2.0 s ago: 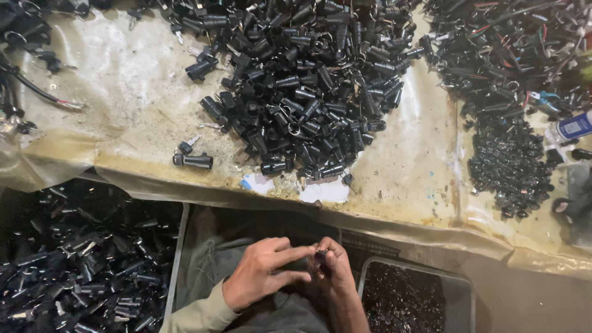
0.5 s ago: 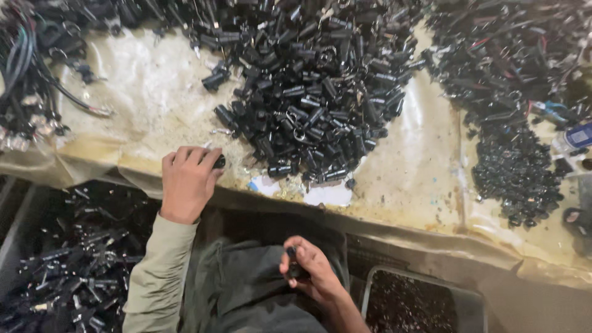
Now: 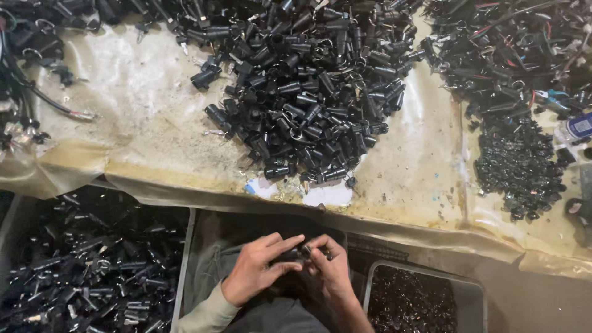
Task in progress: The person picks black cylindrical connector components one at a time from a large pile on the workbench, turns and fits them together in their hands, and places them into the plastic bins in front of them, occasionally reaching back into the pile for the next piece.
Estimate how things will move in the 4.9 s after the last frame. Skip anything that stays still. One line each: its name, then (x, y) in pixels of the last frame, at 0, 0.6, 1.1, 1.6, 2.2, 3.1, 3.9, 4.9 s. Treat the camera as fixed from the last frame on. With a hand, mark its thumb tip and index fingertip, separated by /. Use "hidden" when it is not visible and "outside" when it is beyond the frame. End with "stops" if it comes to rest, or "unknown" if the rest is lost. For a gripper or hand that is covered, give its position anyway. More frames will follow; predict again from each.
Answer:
black cylindrical lock barrel: (290, 255) (279, 270) hidden hidden hidden hidden hidden hidden
black cylindrical lock barrel: (277, 172) (277, 172) (277, 172) (280, 169) (258, 166) (282, 267) (275, 274) hidden
handful of small black switch inserts: (316, 253) (304, 265) (303, 263) (308, 256) (314, 248) (312, 259) (306, 268) (320, 266)
left hand: (296, 268)/(296, 235) (282, 280)/(282, 250) (208, 247)/(196, 239) (281, 178)/(273, 158) (263, 169)/(244, 156) (292, 276)/(298, 253) (286, 282)/(286, 253) (266, 155)/(249, 140)
right hand: (307, 252)/(307, 249) (285, 266)/(284, 263) (308, 247)/(295, 252) (358, 234)/(348, 238) (316, 229)/(313, 229) (311, 252)/(308, 249) (287, 267)/(285, 265) (321, 261)/(312, 257)

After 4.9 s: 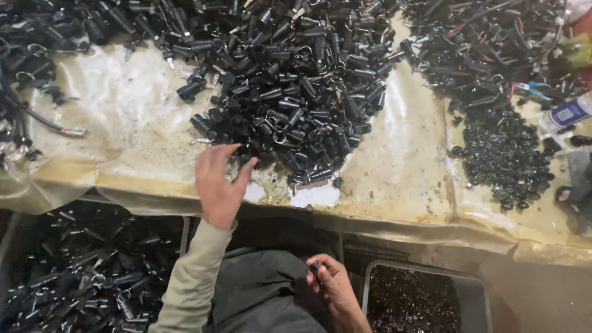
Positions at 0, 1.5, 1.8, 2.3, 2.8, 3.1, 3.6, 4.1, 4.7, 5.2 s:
black cylindrical lock barrel: hidden (260, 163) (260, 163) (262, 160) (282, 262) (275, 266) hidden hidden hidden hidden
black cylindrical lock barrel: hidden hidden hidden hidden (258, 152) (258, 152) (258, 152) (258, 152) (220, 166) (273, 262)
handful of small black switch inserts: (315, 269) (293, 257) (294, 273) (315, 270) (297, 253) (293, 260) (304, 264) (277, 269) (311, 266) (285, 256)
left hand: (253, 161)/(235, 147) (132, 296)/(131, 295) (211, 254)/(208, 240) (266, 170)/(268, 151) (288, 275)/(287, 241) (276, 273)/(275, 241) (224, 262)/(224, 259) (243, 197)/(231, 182) (234, 171)/(216, 157) (274, 275)/(274, 237)
right hand: (316, 264)/(307, 260) (291, 255)/(284, 242) (298, 252)/(281, 264) (329, 265)/(308, 264) (294, 254)/(299, 247) (285, 259)/(285, 256) (301, 250)/(293, 246) (276, 274)/(269, 262) (324, 258)/(304, 260) (287, 262)/(291, 255)

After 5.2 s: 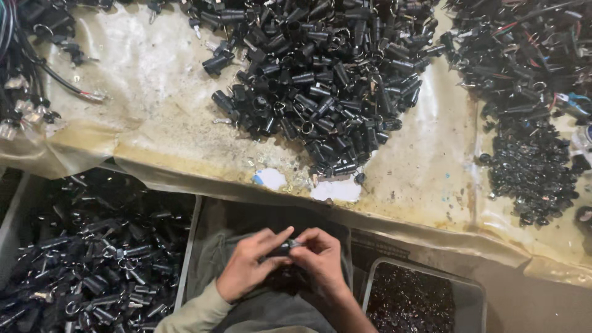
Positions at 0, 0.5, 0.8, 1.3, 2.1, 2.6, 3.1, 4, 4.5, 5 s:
black cylindrical lock barrel: hidden hidden hidden hidden hidden hidden hidden hidden (319, 237) (291, 244)
handful of small black switch inserts: hidden hidden hidden hidden hidden hidden hidden (390, 275) (331, 260) (319, 247)
left hand: (284, 262)/(288, 225) (281, 267)/(282, 233) (198, 260)/(184, 249) (238, 178)/(223, 156) (336, 82)/(336, 53) (307, 91)/(306, 74) (306, 97)/(295, 96) (317, 124)/(320, 101) (323, 220)/(339, 221) (295, 259)/(302, 224)
right hand: (297, 251)/(301, 243) (286, 258)/(283, 258) (277, 254)/(276, 242) (355, 276)/(357, 272) (345, 284)/(353, 280) (354, 279)/(360, 264) (374, 265)/(368, 256) (408, 268)/(393, 254) (321, 255)/(319, 251) (305, 244)/(307, 240)

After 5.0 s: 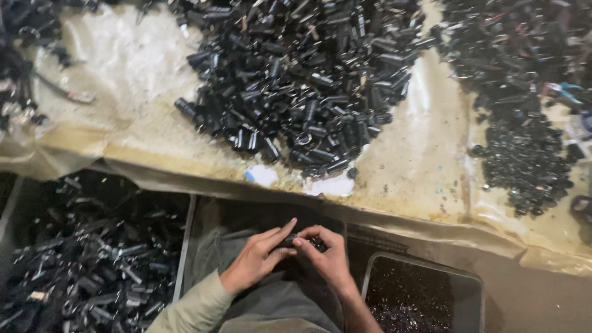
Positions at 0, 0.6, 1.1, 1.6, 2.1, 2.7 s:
black cylindrical lock barrel: (270, 149) (270, 149) (270, 149) (253, 123) (284, 244) (278, 259)
handful of small black switch inserts: (314, 243) (305, 251) (300, 250) (320, 262) (315, 238) (309, 254)
left hand: (290, 256)/(296, 221) (272, 252)/(270, 230) (252, 201)/(260, 184) (260, 144)/(262, 120) (290, 256)/(291, 221) (286, 270)/(288, 239)
right hand: (301, 241)/(303, 236) (306, 237)/(300, 233) (288, 254)/(285, 245) (315, 253)/(306, 256) (297, 237)/(304, 235) (290, 256)/(290, 254)

